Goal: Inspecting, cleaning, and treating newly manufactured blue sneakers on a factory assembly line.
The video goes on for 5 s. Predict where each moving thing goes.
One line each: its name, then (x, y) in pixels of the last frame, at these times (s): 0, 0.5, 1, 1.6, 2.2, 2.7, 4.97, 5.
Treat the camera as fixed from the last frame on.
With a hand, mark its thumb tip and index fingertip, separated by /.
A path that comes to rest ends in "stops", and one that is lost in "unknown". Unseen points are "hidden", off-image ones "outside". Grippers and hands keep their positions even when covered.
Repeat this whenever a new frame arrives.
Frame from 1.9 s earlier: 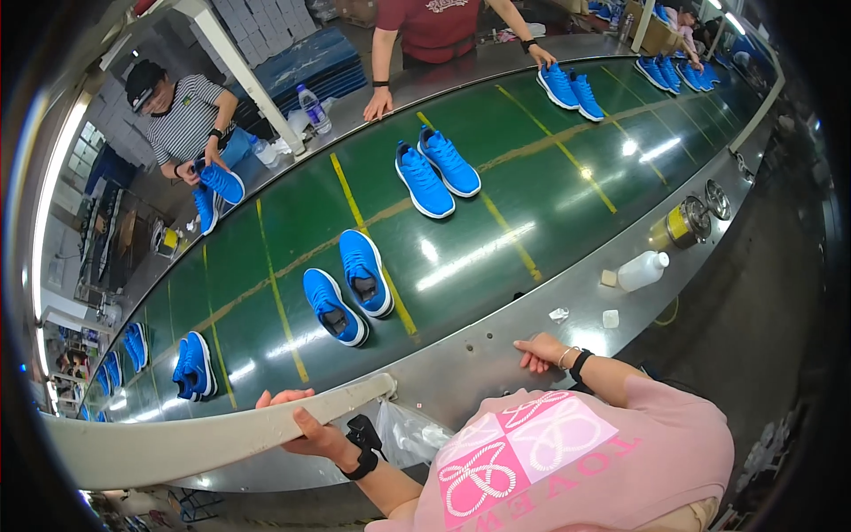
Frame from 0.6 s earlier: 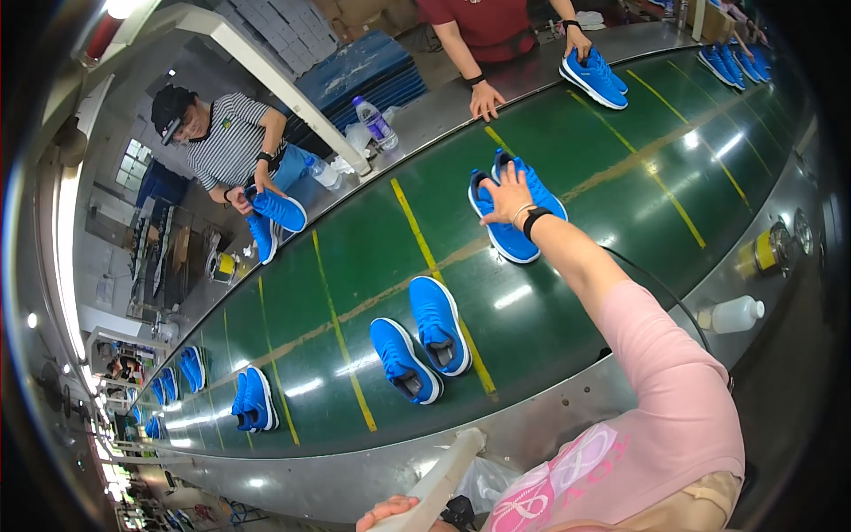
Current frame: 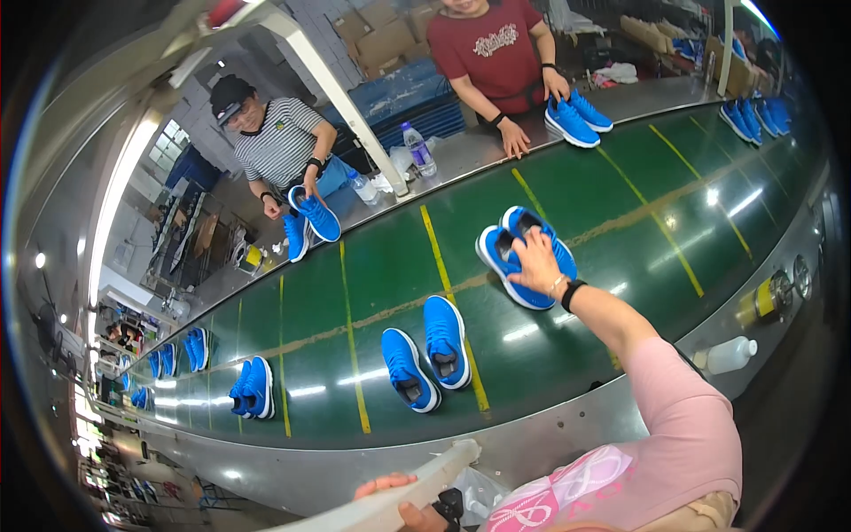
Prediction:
blue sneaker with white sole: (513, 270) (598, 469) (621, 454) (631, 442) (643, 439) (647, 436) (650, 424) (650, 423)
blue sneaker with white sole: (545, 245) (558, 464) (573, 466) (588, 456) (604, 453) (608, 450) (607, 438) (609, 437)
left hand: (402, 503)/(373, 474) (413, 470)/(398, 457) (415, 460)/(387, 452) (414, 472)/(384, 452) (417, 469)/(381, 447) (412, 464)/(378, 446) (440, 475)/(424, 459) (442, 477)/(433, 462)
right hand: (513, 278)/(516, 247) (598, 410)/(589, 415) (603, 447)/(600, 442) (609, 444)/(602, 441) (611, 440)/(604, 438) (611, 439)/(605, 437) (621, 441)/(611, 438) (621, 441)/(612, 438)

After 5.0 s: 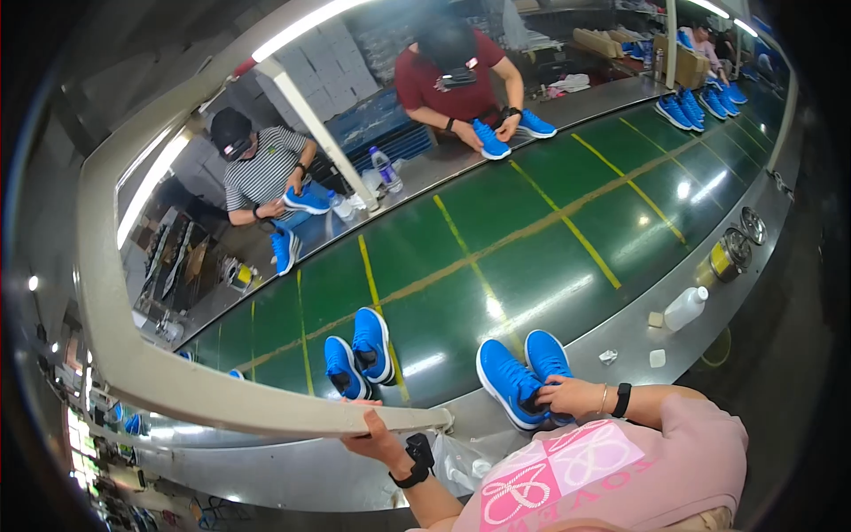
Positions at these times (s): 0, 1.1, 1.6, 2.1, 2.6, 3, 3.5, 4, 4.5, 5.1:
left hand: (367, 407)/(368, 405) (369, 401)/(349, 399) (366, 400)/(354, 398) (366, 401)/(362, 399) (367, 413)/(362, 409) (368, 410)/(343, 400) (371, 408)/(357, 401) (472, 425)/(451, 416) (510, 406)/(506, 385) (510, 407)/(508, 385)
right hand: (568, 414)/(558, 412) (568, 409)/(560, 407) (567, 407)/(559, 406) (569, 406)/(560, 405) (565, 418)/(560, 416) (568, 413)/(559, 415) (573, 412)/(563, 410) (574, 403)/(573, 371) (559, 389)/(570, 359) (558, 389)/(572, 358)

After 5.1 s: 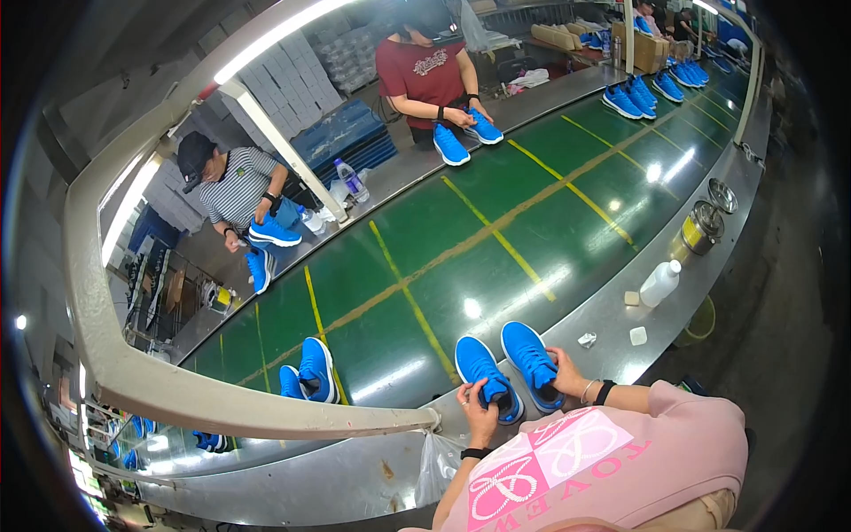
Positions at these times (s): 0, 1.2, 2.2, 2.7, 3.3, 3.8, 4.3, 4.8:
blue sneaker with white sole: (488, 379) (489, 378) (491, 377) (488, 374) (489, 378) (474, 371) (470, 374) (472, 378)
left hand: (491, 402)/(485, 381) (500, 398)/(469, 378) (506, 391)/(471, 374) (507, 392)/(474, 374) (495, 396)/(473, 378) (486, 405)/(481, 387) (469, 400)/(477, 390) (462, 405)/(474, 398)

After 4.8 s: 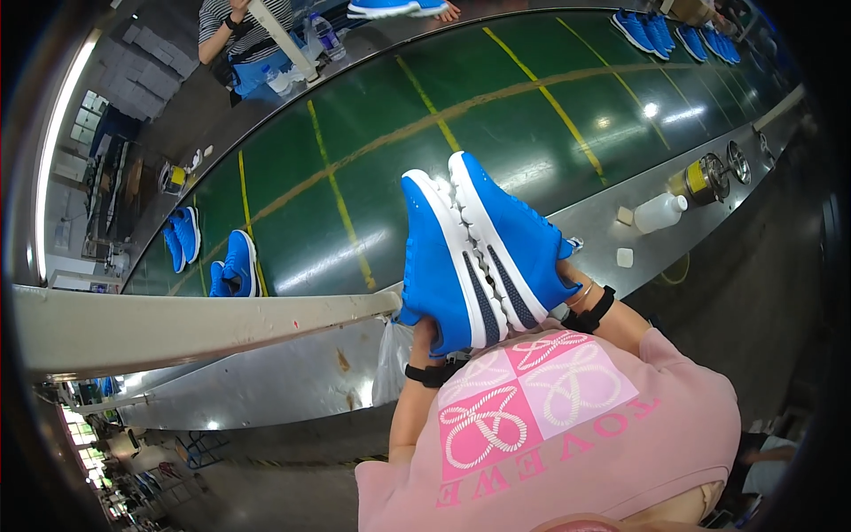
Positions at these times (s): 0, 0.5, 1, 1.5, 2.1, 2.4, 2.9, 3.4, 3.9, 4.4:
blue sneaker with white sole: hidden hidden hidden (527, 210) (502, 246) (507, 258) stops
blue sneaker with white sole: (444, 266) (447, 263) (439, 266) (433, 248) (456, 257) (466, 268) stops
left hand: (429, 296)/(442, 289) (426, 296)/(443, 280) (417, 296)/(417, 272) (443, 282)/(399, 244) (466, 299)/(451, 261) (466, 285)/(436, 261) (443, 288)/(441, 279) stops

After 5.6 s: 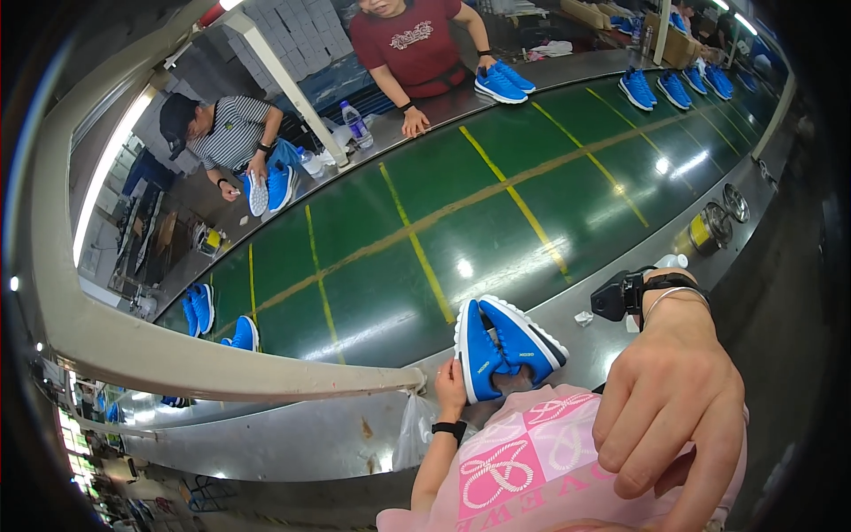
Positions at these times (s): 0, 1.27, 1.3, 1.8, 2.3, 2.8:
blue sneaker with white sole: (523, 339) (523, 339) (523, 339) (518, 339) (510, 318) (509, 316)
left hand: (456, 362)/(454, 358) (457, 361)/(456, 357) (457, 362)/(456, 358) (471, 353)/(455, 345) (450, 341)/(472, 329) (451, 342)/(479, 334)
right hand: outside (502, 327)/(487, 311) (498, 320)/(487, 300) (527, 341)/(533, 313) (528, 300)/(505, 311) (530, 308)/(505, 318)

